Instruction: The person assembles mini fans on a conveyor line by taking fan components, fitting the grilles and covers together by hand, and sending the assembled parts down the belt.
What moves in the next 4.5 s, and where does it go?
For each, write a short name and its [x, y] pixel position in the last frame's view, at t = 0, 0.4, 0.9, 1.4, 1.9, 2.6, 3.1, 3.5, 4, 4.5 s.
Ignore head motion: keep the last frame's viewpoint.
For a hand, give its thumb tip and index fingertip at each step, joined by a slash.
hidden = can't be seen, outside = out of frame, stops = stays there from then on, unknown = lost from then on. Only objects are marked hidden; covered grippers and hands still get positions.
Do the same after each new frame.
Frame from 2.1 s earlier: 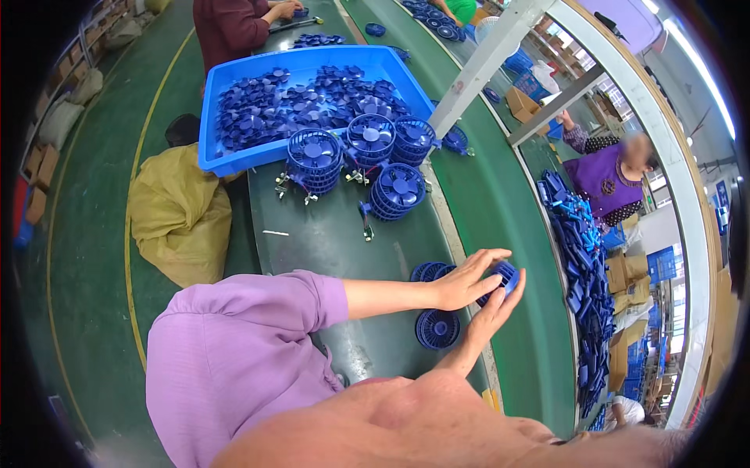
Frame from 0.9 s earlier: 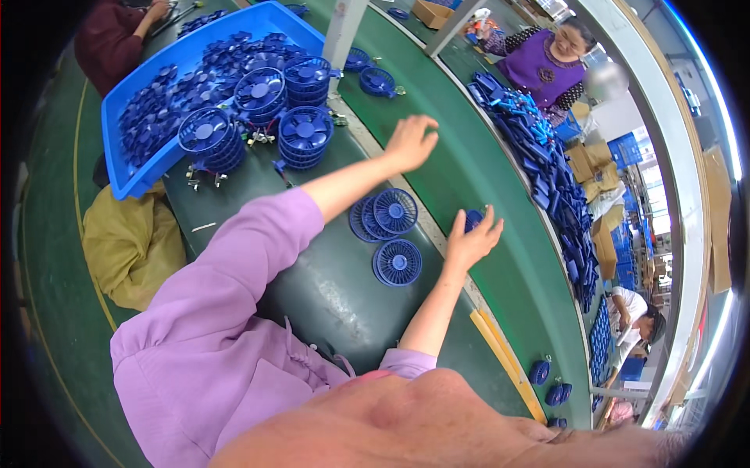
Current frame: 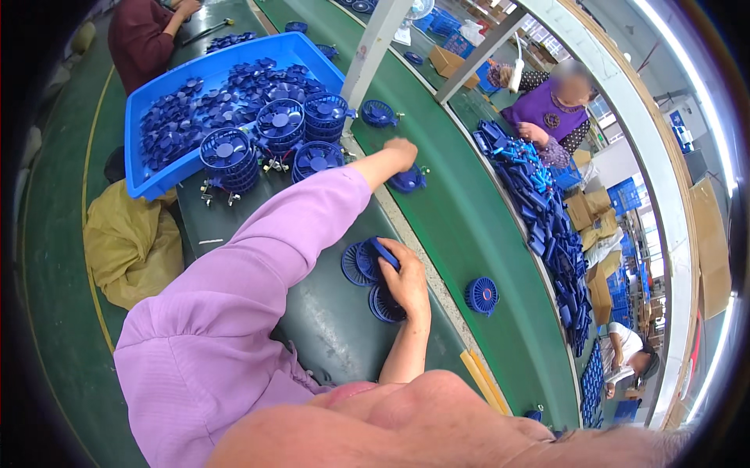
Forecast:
blue fan housing with blades: [405, 179] [454, 215] [425, 240] [442, 234] [449, 233] [512, 345] stops
blue fan housing with blades: [377, 113] [377, 113] [377, 113] [377, 113] [377, 113] [425, 166] [450, 210] [453, 242] [454, 241] [465, 240]
round blue fan grille: [384, 254] [452, 255] [440, 248] [453, 243] [456, 238] [515, 345] stops
round blue fan grille: [371, 261] [371, 261] [371, 261] [371, 261] [371, 261] [387, 258] [460, 253] [459, 251] [456, 245] [468, 242]
left hand: [406, 169]/[408, 154] [453, 197]/[447, 196] [441, 214]/[455, 233] [452, 239]/[454, 223] [453, 244]/[453, 227] [418, 156]/[419, 139] [435, 193]/[433, 192] [438, 210]/[455, 226] [441, 221]/[453, 234] [450, 246]/[452, 226]
right hand: [381, 261]/[383, 241] [455, 252]/[463, 243] [448, 250]/[467, 232] [450, 262]/[464, 235] [455, 253]/[461, 236] [355, 278]/[376, 238] [443, 248]/[450, 238] [443, 250]/[472, 240] [426, 251]/[460, 232] [461, 256]/[454, 234]

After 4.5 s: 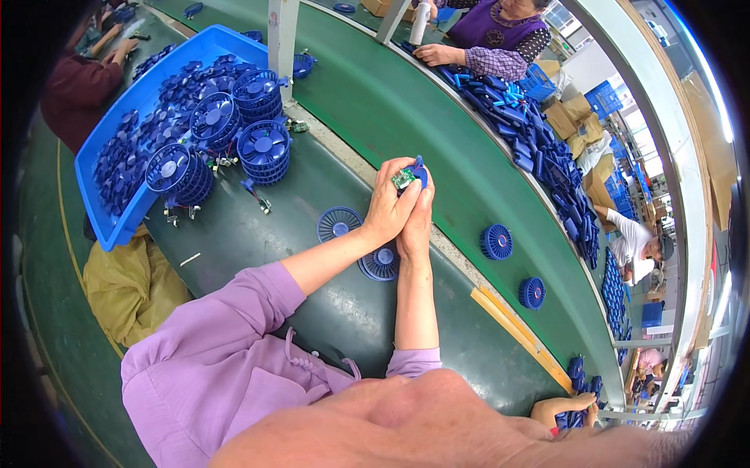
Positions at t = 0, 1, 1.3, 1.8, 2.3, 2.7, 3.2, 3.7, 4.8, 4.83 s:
blue fan housing with blades: [414, 178] [485, 248] stops
blue fan housing with blades: [301, 66] [320, 94] [353, 110] [377, 141] [401, 183] [396, 190] [410, 186] [408, 182] [494, 262] [494, 262]
round blue fan grille: [421, 178] [488, 247] stops
round blue fan grille: [339, 227] [337, 225] [383, 190] [417, 185] [424, 191] [412, 190] [421, 186] [418, 183] [498, 263] [498, 263]
left hand: [415, 183]/[411, 161] [345, 90]/[344, 82] [336, 102]/[334, 97] [369, 131]/[365, 123] [405, 156]/[410, 160] [400, 155]/[414, 163] [417, 195]/[416, 164] [410, 185]/[407, 157] [199, 349]/[191, 340] [201, 351]/[193, 340]
right hand: [430, 189]/[417, 168] [335, 246]/[335, 205] [395, 184]/[384, 174] [429, 183]/[423, 172] [428, 186]/[449, 175] [414, 194]/[429, 167] [441, 198]/[410, 176] [433, 193]/[413, 177] [362, 279]/[376, 232] [363, 278]/[376, 231]

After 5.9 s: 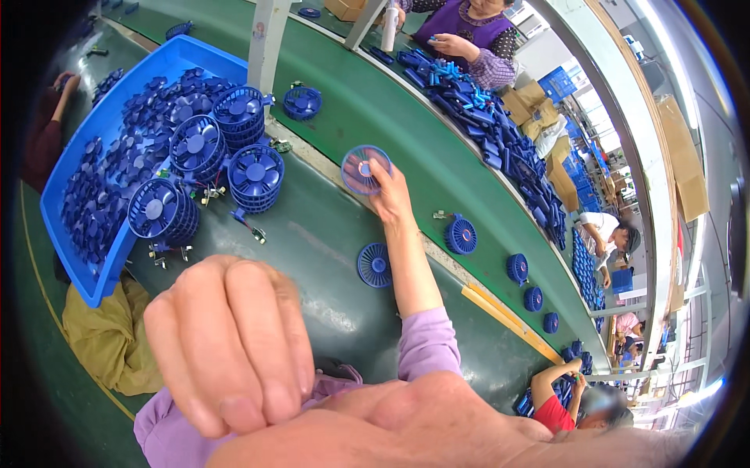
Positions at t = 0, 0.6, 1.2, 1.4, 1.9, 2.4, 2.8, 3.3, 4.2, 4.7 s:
blue fan housing with blades: [301, 102] [310, 112] [356, 159] [383, 188] [401, 226] [418, 217] [413, 207] [468, 228] stops
blue fan housing with blades: [255, 172] [255, 172] [255, 172] [255, 172] [255, 172] [255, 172] [255, 172] [250, 184] [394, 207] [396, 232]
round blue fan grille: [366, 170] [315, 109] [370, 157] [397, 182] [413, 218] [423, 213] [418, 206] [471, 227] stops
round blue fan grille: [376, 266] [376, 266] [376, 266] [376, 266] [376, 266] [376, 266] [376, 266] [409, 335] [469, 279] [462, 275]
left hand: [233, 434]/[220, 424] [186, 419]/[170, 404] [374, 130]/[382, 118] [380, 140]/[380, 129] [415, 176]/[421, 170] [422, 203]/[416, 172] [399, 201]/[396, 175] [261, 165]/[279, 161] [372, 206]/[372, 184] [375, 187]/[395, 194]
right hand: [371, 159]/[365, 148] [315, 100]/[323, 86] [351, 139]/[362, 118] [386, 179]/[416, 145] [413, 232]/[437, 178] [423, 203]/[430, 182] [417, 191]/[421, 176] [358, 289]/[363, 251] [412, 207]/[422, 189] [379, 223]/[401, 190]

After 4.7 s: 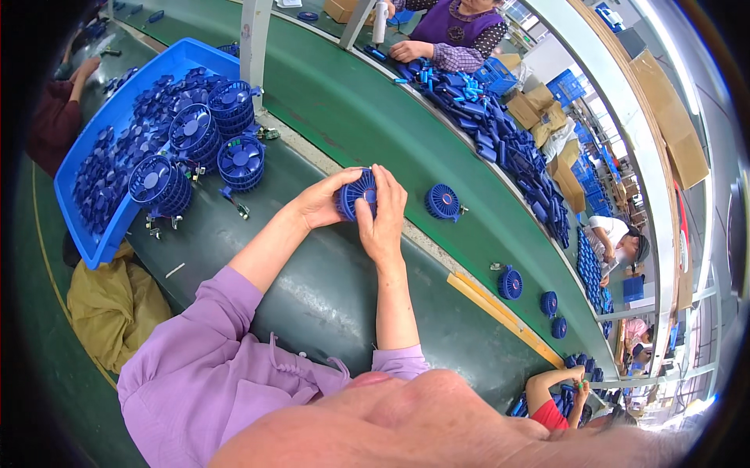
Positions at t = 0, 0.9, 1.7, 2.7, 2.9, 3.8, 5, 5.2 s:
blue fan housing with blades: [355, 195] [366, 185] [490, 257] stops
round blue fan grille: [364, 194] [371, 185] [493, 256] stops
left hand: [353, 166]/[375, 174] [354, 180]/[356, 170] [366, 215]/[370, 202] [369, 217]/[375, 204] [369, 216]/[374, 204] [371, 218]/[376, 207] [362, 211]/[372, 202] [367, 209]/[380, 212]
right hand: [356, 200]/[378, 169] [361, 189]/[370, 170] [387, 193]/[386, 188] stops

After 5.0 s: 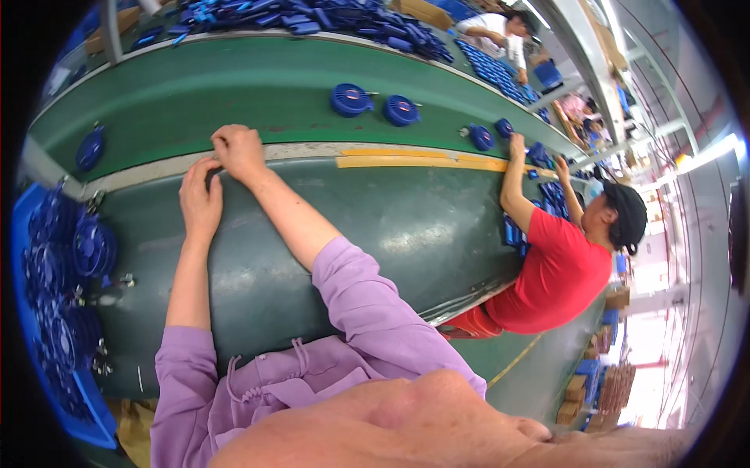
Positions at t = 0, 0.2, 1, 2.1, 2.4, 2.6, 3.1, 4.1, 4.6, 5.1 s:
left hand: [214, 178]/[215, 163] [209, 175]/[222, 167] [246, 384]/[273, 366] unknown
right hand: [218, 138]/[217, 138] [221, 139]/[219, 137] [231, 138]/[229, 135] [226, 139]/[225, 137] [224, 143]/[223, 139] [233, 139]/[231, 135] [246, 107]/[238, 107] [219, 135]/[213, 138] [235, 129]/[231, 127] [234, 130]/[230, 127]

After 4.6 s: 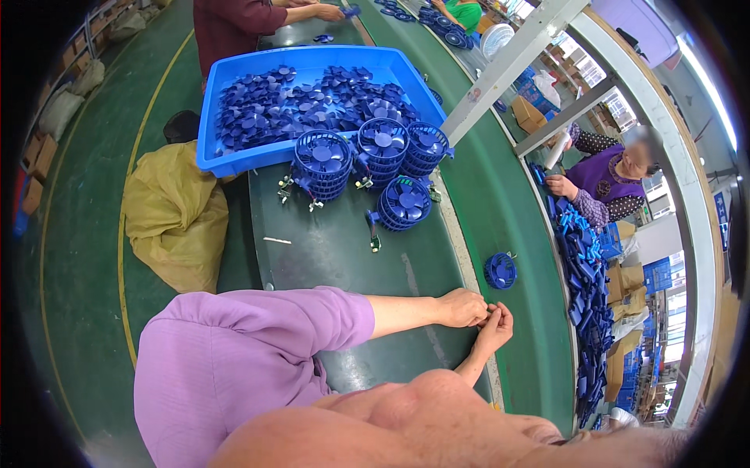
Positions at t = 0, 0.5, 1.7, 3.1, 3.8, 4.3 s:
blue fan housing with blades: [500, 270] [500, 270] [500, 270] [519, 336] [523, 342] [524, 340]
right hand: [498, 309]/[498, 303] [498, 309]/[498, 303] [494, 307]/[493, 301] [524, 331]/[536, 331] [510, 338]/[521, 340] [510, 338]/[521, 339]

